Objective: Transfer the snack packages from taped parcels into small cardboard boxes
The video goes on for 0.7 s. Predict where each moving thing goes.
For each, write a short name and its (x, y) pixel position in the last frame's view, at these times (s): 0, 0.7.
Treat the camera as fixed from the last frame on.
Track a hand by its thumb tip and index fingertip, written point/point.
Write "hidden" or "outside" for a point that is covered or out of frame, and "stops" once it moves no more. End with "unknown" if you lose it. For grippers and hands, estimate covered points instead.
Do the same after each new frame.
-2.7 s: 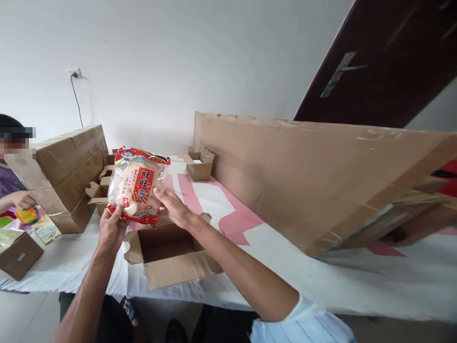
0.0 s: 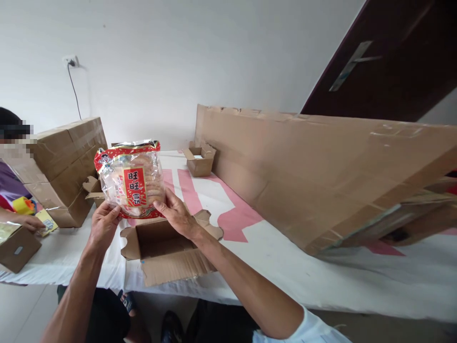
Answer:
red and clear rice cracker packet: (132, 181) (93, 197)
left hand: (123, 205)/(119, 204) (105, 223)/(107, 205)
right hand: (152, 200)/(147, 192) (149, 215)/(146, 189)

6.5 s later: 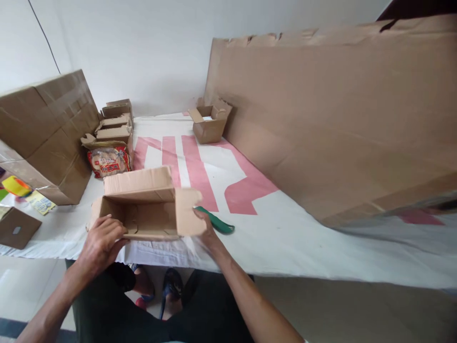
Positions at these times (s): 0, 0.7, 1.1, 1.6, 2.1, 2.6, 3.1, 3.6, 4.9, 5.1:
empty open small cardboard box: (143, 210) (137, 210) (141, 215) (142, 215) (140, 216) (137, 203) (134, 209) (133, 219) (155, 212) (157, 212)
small blue and white sticker: hidden (157, 202) (157, 202) (167, 213) (175, 212) (180, 222) (152, 239) (93, 223) hidden hidden
left hand: (127, 236)/(126, 238) (111, 231)/(112, 221) (116, 236)/(114, 232) (115, 235)/(115, 228) (116, 237)/(115, 231) (123, 222)/(126, 220) (155, 242)/(156, 248) (88, 228)/(92, 229) (59, 207)/(59, 211) (58, 211)/(57, 214)

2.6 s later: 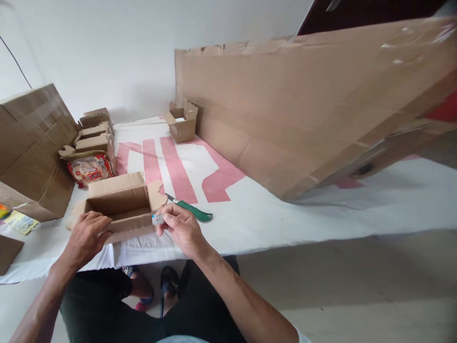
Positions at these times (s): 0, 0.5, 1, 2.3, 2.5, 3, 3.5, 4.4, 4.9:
empty open small cardboard box: (120, 209) (114, 214) (117, 224) (140, 215) (142, 215) (138, 214) stops
small blue and white sticker: (158, 219) (134, 239) (79, 236) hidden hidden hidden hidden hidden hidden
left hand: (108, 229)/(112, 227) (134, 241)/(139, 247) (74, 242)/(79, 242) (44, 226)/(44, 230) (43, 231)/(42, 234) (53, 232)/(55, 229) (108, 231)/(108, 224) (107, 225)/(110, 230) (102, 222)/(104, 229)
right hand: (163, 214)/(160, 223) (136, 234)/(142, 244) (140, 232)/(139, 229) (170, 226)/(170, 221) stops

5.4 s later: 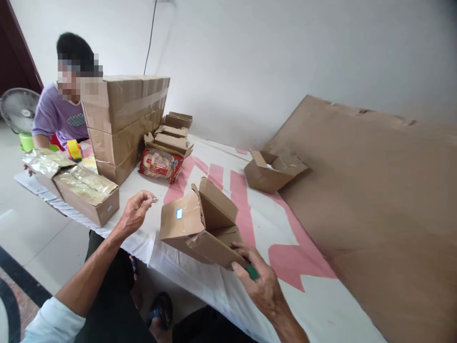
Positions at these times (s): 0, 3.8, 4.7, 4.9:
empty open small cardboard box: (201, 227) (219, 220) (264, 220) (237, 204)
right hand: (233, 258)/(231, 254) (243, 256)/(238, 255) (248, 253)/(244, 256) (234, 232)/(231, 236)

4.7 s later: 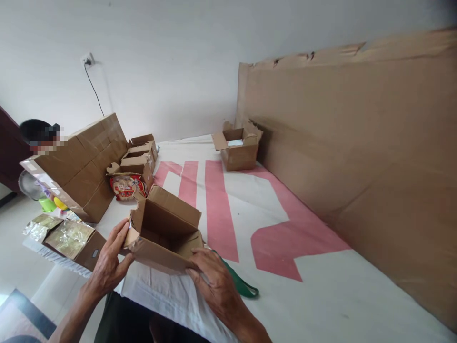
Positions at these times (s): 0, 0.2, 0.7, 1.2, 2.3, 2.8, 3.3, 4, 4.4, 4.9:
empty open small cardboard box: (164, 233) (155, 221) (117, 201) (111, 201) (100, 206) stops
taped small parcel with purple packet inside: (77, 243) (77, 243) (77, 243) (77, 243) (119, 251) (136, 253) (135, 250) (134, 247) stops
green utility knife: (239, 282) (239, 282) (239, 282) (239, 282) (239, 282) (239, 282) (239, 282) (239, 282) (239, 282) (210, 235)
left hand: (130, 248)/(131, 222) (127, 237)/(127, 222) (129, 237)/(116, 225) (127, 270)/(128, 254) (88, 242)/(95, 237) (103, 250)/(108, 244) (107, 246)/(112, 241) (113, 249)/(117, 238) (114, 249)/(118, 237) (111, 252)/(117, 237)
right hand: (191, 264)/(187, 269) (176, 245)/(173, 250) (131, 212)/(130, 214) (121, 205)/(123, 205) (138, 275)/(154, 234) (154, 261)/(162, 228) (152, 261)/(162, 225) (153, 258)/(157, 226) (221, 279)/(225, 273) (216, 244)/(223, 253)

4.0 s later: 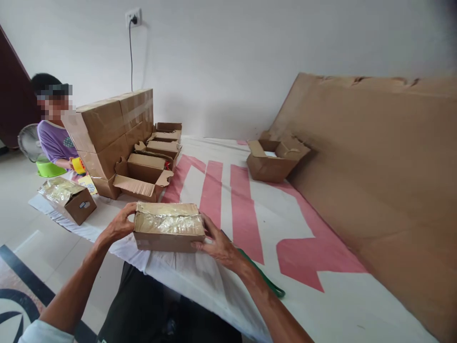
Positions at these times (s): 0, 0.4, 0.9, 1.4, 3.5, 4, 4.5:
taped small parcel with purple packet inside: (169, 227) (168, 224) (168, 225) (166, 226) (167, 223) (186, 232) (189, 236)
green utility knife: (263, 276) (263, 276) (258, 231) (178, 207) hidden (255, 270) (251, 268)
left hand: (145, 225)/(147, 215) (145, 225)/(147, 213) (142, 227)/(147, 213) (144, 225)/(148, 212) (145, 225)/(149, 210) (158, 244)/(156, 202) (95, 220)/(94, 218)
right hand: (189, 241)/(190, 211) (249, 272)/(252, 268) (263, 240)/(265, 250) (183, 208)/(186, 213) unknown

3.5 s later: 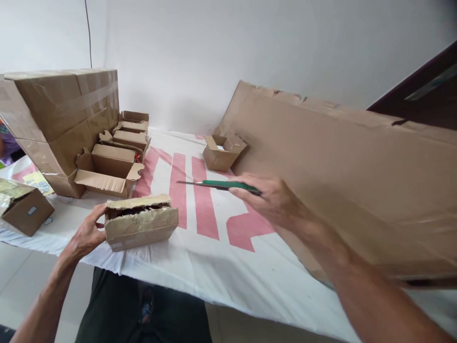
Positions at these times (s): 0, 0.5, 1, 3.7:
taped small parcel with purple packet inside: (141, 221) (160, 227) stops
left hand: (117, 227)/(120, 209) (133, 246)/(127, 200) (51, 230)/(51, 228) unknown

